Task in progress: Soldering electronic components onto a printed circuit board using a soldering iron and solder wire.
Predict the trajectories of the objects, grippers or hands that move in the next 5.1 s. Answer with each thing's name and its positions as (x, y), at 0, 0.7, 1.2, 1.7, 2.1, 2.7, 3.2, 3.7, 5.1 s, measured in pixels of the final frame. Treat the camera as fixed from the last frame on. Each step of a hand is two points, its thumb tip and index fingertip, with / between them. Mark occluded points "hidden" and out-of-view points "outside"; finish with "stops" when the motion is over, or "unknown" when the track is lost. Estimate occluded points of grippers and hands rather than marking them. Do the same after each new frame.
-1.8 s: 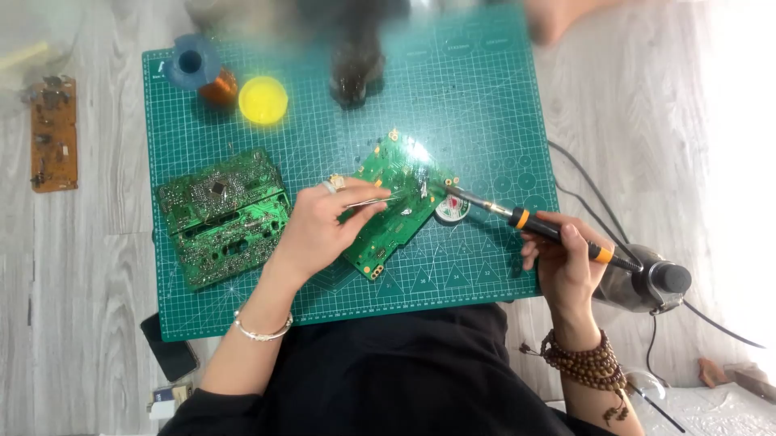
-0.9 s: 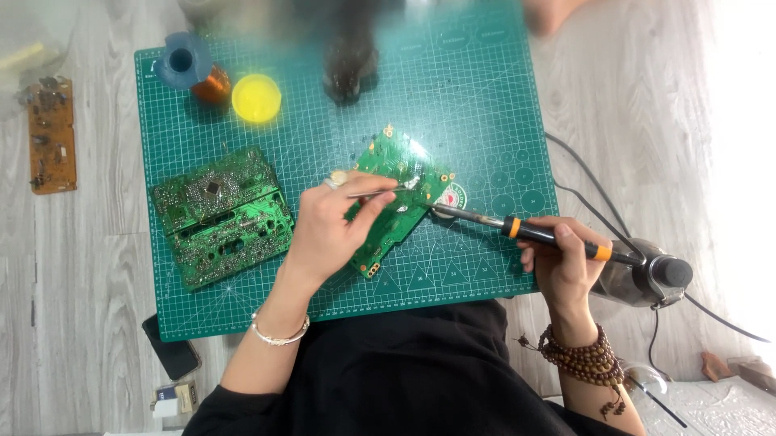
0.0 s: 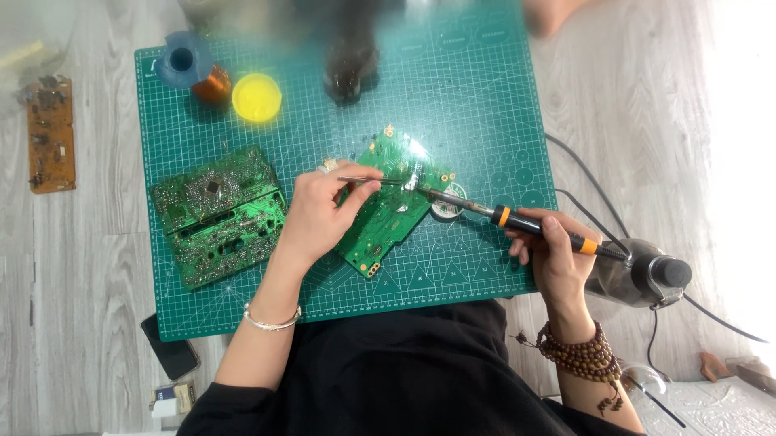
black and orange soldering iron: (515, 220) (518, 223) (521, 226) (515, 224) (524, 221) (528, 223) (525, 227) (496, 252) (491, 247)
metal tweezers: (369, 180) (370, 179) (372, 180) (369, 183) (365, 214) (361, 194) (363, 189) (365, 210) (360, 210)
left hand: (377, 181)/(385, 177) (375, 182)/(384, 178) (380, 181)/(387, 178) (375, 184)/(384, 180) (368, 214)/(376, 213) (367, 196)/(376, 191) (370, 188)/(379, 185) (375, 210)/(382, 205) (368, 209)/(375, 203)
right hand: (551, 216)/(520, 209) (554, 216)/(523, 211) (558, 221)/(526, 214) (549, 219)/(520, 213) (562, 216)/(529, 211) (564, 219)/(533, 212) (564, 227)/(532, 217) (519, 266)/(501, 242) (518, 259)/(499, 240)

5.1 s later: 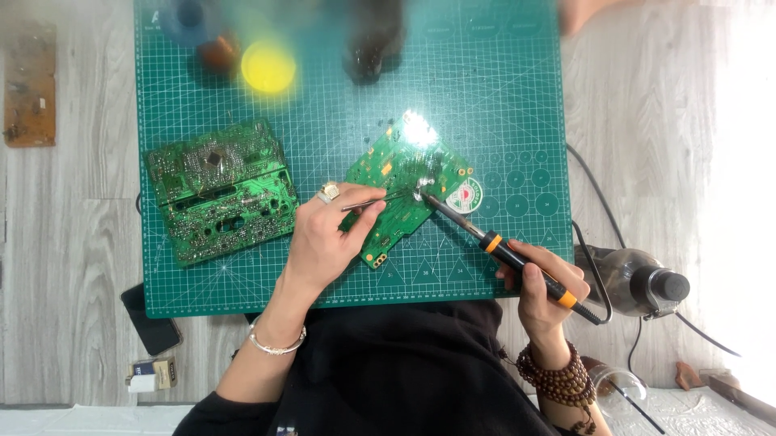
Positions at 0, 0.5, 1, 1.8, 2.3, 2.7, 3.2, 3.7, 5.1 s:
black and orange soldering iron: (502, 251) (510, 252) (525, 238) (532, 208) (525, 194) (517, 194) (510, 198) (511, 192) (497, 188)
metal tweezers: (371, 202) (374, 201) (380, 204) (398, 192) (406, 190) (410, 188) (411, 187) (412, 188) (418, 185)
left hand: (380, 202)/(388, 195) (383, 201)/(391, 196) (390, 205)/(397, 198) (404, 193)/(408, 192) (420, 193)/(424, 188) (423, 192)/(430, 184) (424, 189)/(432, 182) (423, 189)/(426, 184) (426, 186)/(434, 182)
right hand: (531, 266)/(509, 244) (542, 264)/(518, 247) (560, 243)/(535, 231) (559, 191)/(547, 197) (542, 176)/(532, 187) (532, 174)/(525, 186) (523, 178)/(521, 188) (522, 170)/(520, 181) (504, 167)/(507, 180)

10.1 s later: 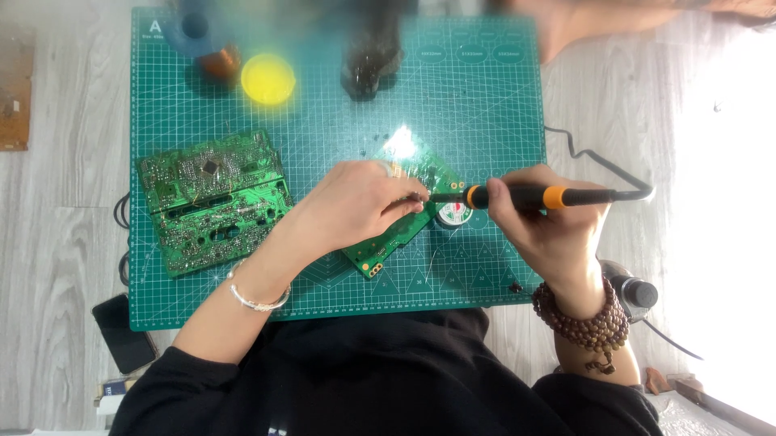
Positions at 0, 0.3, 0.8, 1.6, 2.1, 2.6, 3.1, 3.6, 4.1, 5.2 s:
right hand: (491, 177)/(497, 189) (494, 177)/(497, 189) (492, 176)/(497, 188) (489, 183)/(494, 194) (487, 182)/(493, 194) (489, 180)/(495, 191) (488, 182)/(493, 193) (475, 180)/(485, 194) (469, 179)/(478, 193) (466, 177)/(475, 191)

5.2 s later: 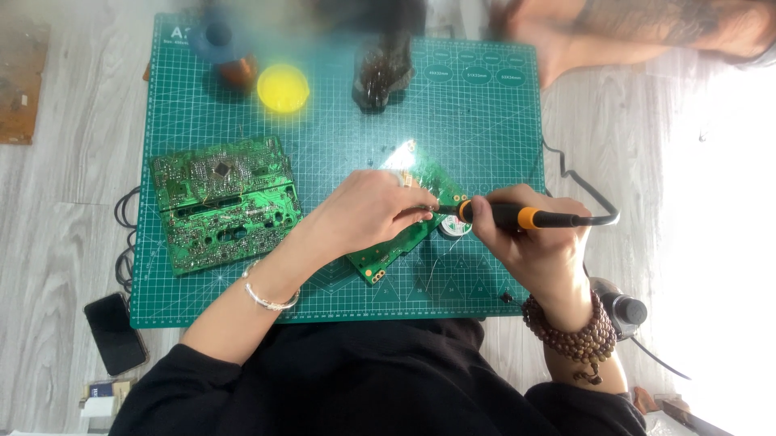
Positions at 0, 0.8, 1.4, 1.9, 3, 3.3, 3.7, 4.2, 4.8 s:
black and orange soldering iron: (481, 213) (523, 222) (530, 253) (521, 242) (515, 244) (514, 244) (515, 245) (515, 247) (541, 184)
metal tweezers: (416, 210) (403, 210) (395, 206) (399, 203) (404, 205) (403, 205) (403, 205) (403, 207) (397, 217)
left hand: (426, 211)/(434, 205) (415, 217)/(423, 206) (398, 208)/(409, 203) (404, 204)/(414, 202) (406, 207)/(418, 204) (405, 206)/(417, 203) (405, 207)/(417, 204) (406, 208)/(416, 205) (405, 218)/(411, 216)
right hand: (476, 191)/(483, 205) (535, 216)/(541, 209) (563, 250)/(534, 243) (555, 242)/(525, 230) (545, 246)/(521, 232) (543, 247)/(519, 233) (544, 248)/(520, 234) (546, 250)/(521, 237) (585, 182)/(554, 184)

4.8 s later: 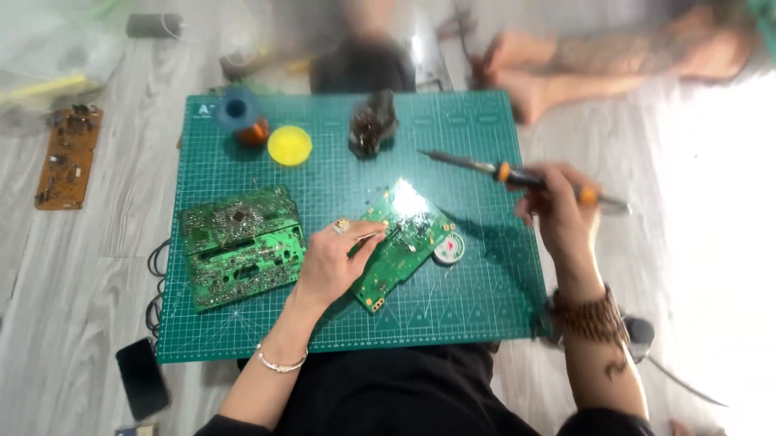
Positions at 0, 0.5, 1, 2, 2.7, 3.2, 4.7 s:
black and orange soldering iron: (517, 176) (466, 116) (460, 103) (508, 187) (508, 200) stops
metal tweezers: (372, 235) (382, 229) (383, 219) (364, 198) (369, 197) stops
left hand: (380, 234)/(386, 232) (390, 227)/(393, 224) (391, 214)/(396, 210) (373, 195)/(378, 190) stops
right hand: (559, 167)/(531, 172) (497, 99)/(477, 115) (487, 86)/(467, 99) (537, 179)/(513, 174) (535, 195)/(512, 186) stops

